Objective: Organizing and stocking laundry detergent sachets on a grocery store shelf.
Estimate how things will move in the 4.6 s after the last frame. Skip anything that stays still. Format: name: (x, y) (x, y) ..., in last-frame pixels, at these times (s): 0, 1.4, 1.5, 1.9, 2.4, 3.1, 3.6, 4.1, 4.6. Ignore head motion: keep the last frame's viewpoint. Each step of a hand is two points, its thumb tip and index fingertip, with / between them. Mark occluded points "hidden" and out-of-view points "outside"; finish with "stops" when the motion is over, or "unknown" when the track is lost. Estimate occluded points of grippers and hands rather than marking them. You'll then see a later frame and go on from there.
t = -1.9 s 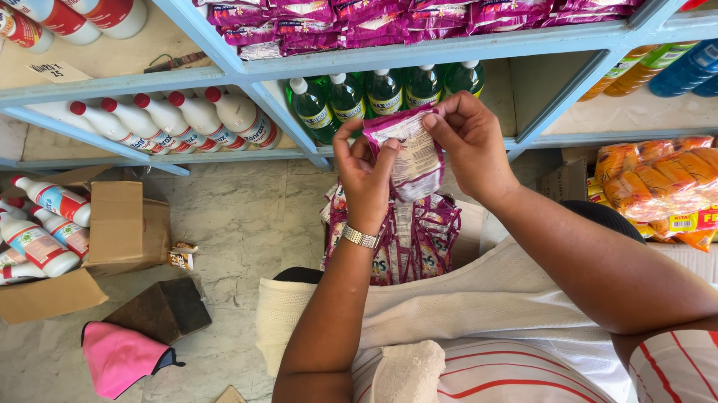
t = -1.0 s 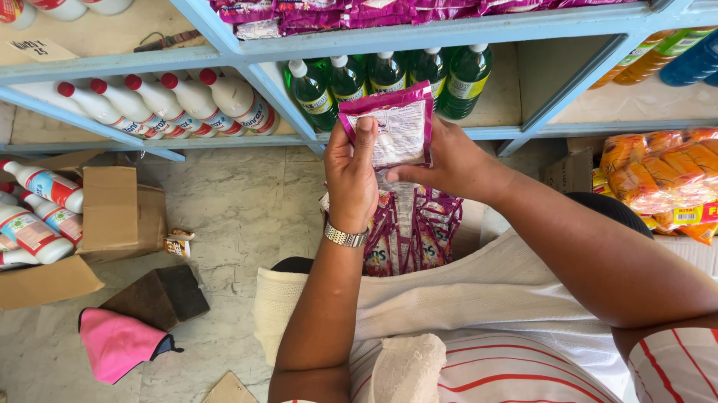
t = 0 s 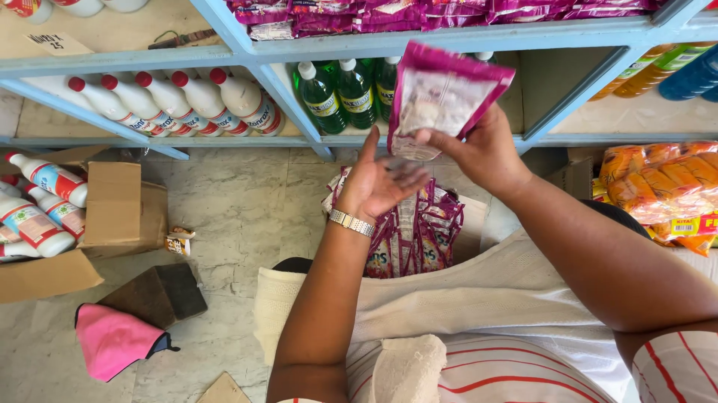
purple Surf detergent sachet strip: (443, 103) (380, 133) (392, 140) (405, 145) (399, 151) (434, 110) outside outside outside
left hand: (372, 129)/(406, 143) (389, 138)/(375, 102) (401, 146)/(390, 110) (415, 160)/(400, 104) (395, 137)/(390, 118) (438, 164)/(419, 108) (507, 85)/(474, 34) outside outside
right hand: (422, 139)/(433, 103) (402, 157)/(417, 97) (406, 158)/(412, 104) (419, 151)/(419, 123) (406, 165)/(410, 115) (435, 114)/(442, 66) outside outside outside

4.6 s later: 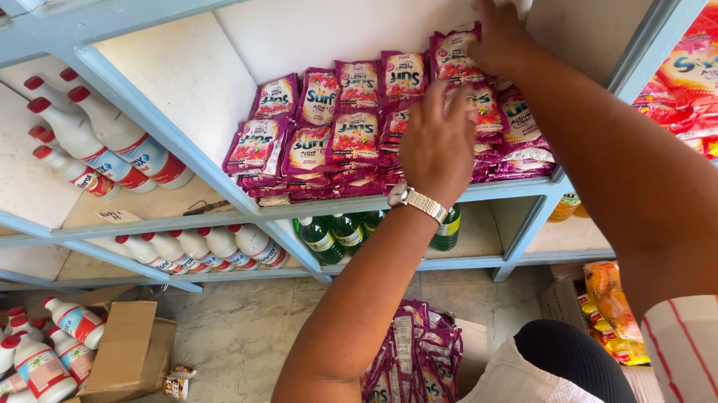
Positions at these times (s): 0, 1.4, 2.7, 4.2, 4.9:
purple Surf detergent sachet strip: hidden hidden (364, 331) (356, 302) (370, 292)
left hand: (475, 113)/(464, 88) (424, 245)/(429, 228) (362, 345)/(345, 329) (345, 287)/(335, 254) (333, 297)/(358, 269)

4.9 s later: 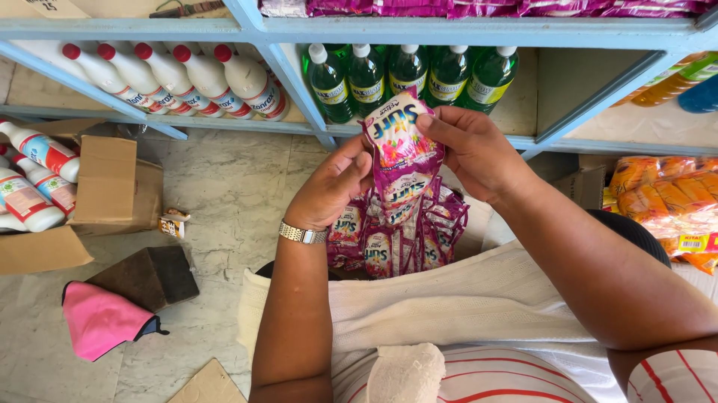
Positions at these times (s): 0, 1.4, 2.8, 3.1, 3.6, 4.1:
purple Surf detergent sachet strip: (402, 159) (382, 187) (403, 192) (400, 190) (397, 184) (409, 178)
left hand: (361, 156)/(388, 133) (372, 165)/(369, 144) (373, 158)/(375, 144) (360, 149)/(360, 129) (348, 133)/(346, 119) (377, 149)/(374, 125)
right hand: (425, 119)/(413, 126) (404, 171)/(398, 148) (411, 159)/(405, 158) (410, 159)/(407, 162) (408, 149)/(408, 155) (425, 132)/(422, 132)

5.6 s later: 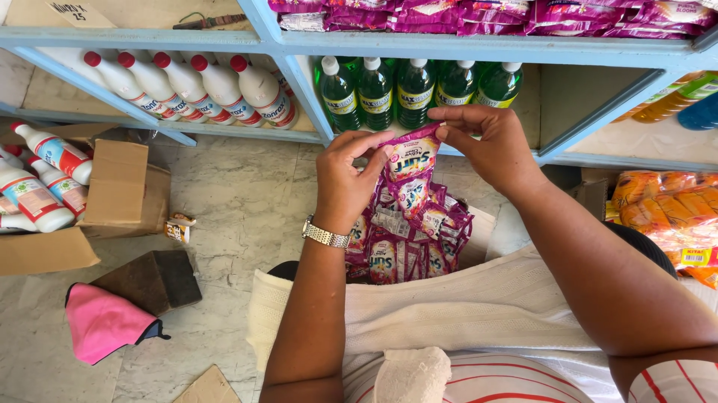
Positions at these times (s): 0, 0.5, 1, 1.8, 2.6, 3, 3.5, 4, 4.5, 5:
purple Surf detergent sachet strip: (412, 175) (411, 177) (422, 163) (497, 125) (520, 126) (442, 146) (420, 162) (420, 158) (413, 164) (401, 158)
left hand: (388, 149)/(391, 130) (392, 148)/(391, 140) (428, 172)/(406, 124) (441, 198)/(439, 186) (424, 171)/(435, 161) (421, 167)/(418, 136) (416, 148)/(407, 131) (412, 144)/(403, 130) (380, 129)/(388, 121) (408, 140)/(408, 135)
right hand: (440, 133)/(432, 114) (429, 143)/(432, 124) (432, 140)/(427, 137) (598, 27)/(611, 24) (607, 28)/(620, 31) (466, 109)/(466, 114) (437, 144)/(429, 138) (435, 134)/(429, 113) (404, 166)/(408, 151) (413, 155)/(416, 125)

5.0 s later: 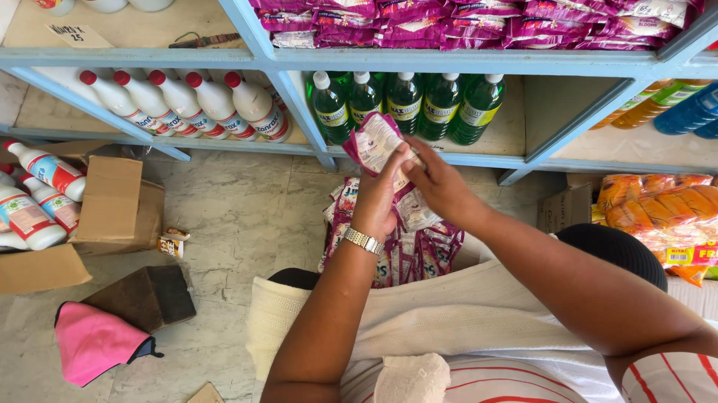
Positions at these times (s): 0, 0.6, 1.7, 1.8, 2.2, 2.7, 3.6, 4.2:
purple Surf detergent sachet strip: (393, 168) (386, 173) (345, 156) (347, 161) (372, 172) (437, 173) (355, 176) (340, 157)
left hand: (399, 150)/(399, 145) (345, 140)/(367, 139) (300, 129)/(318, 121) (297, 132)/(316, 122) (332, 148)/(349, 146) (416, 191)/(406, 135) (315, 136)/(339, 135) (305, 132)/(307, 120)
right hand: (404, 165)/(407, 135) (403, 191)/(407, 152) (395, 201)/(396, 170) (398, 194)/(397, 168) (404, 182)/(414, 150) (430, 158)/(437, 137) (403, 211)/(402, 185) (393, 182)/(385, 173)

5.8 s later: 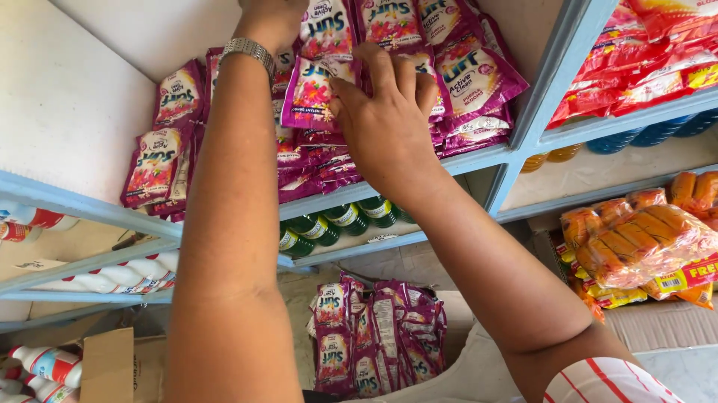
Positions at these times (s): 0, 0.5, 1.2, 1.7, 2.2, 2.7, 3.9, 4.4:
purple Surf detergent sachet strip: (325, 62) (312, 72) (307, 73) (303, 80) (317, 76) (320, 77) (315, 125) hidden
right hand: (335, 107)/(333, 78) (331, 132)/(305, 84) (330, 127)/(315, 82) (329, 129)/(317, 96) (350, 124)/(325, 91) (350, 128)/(324, 96) (298, 282)/(280, 269) (355, 325)/(347, 315)

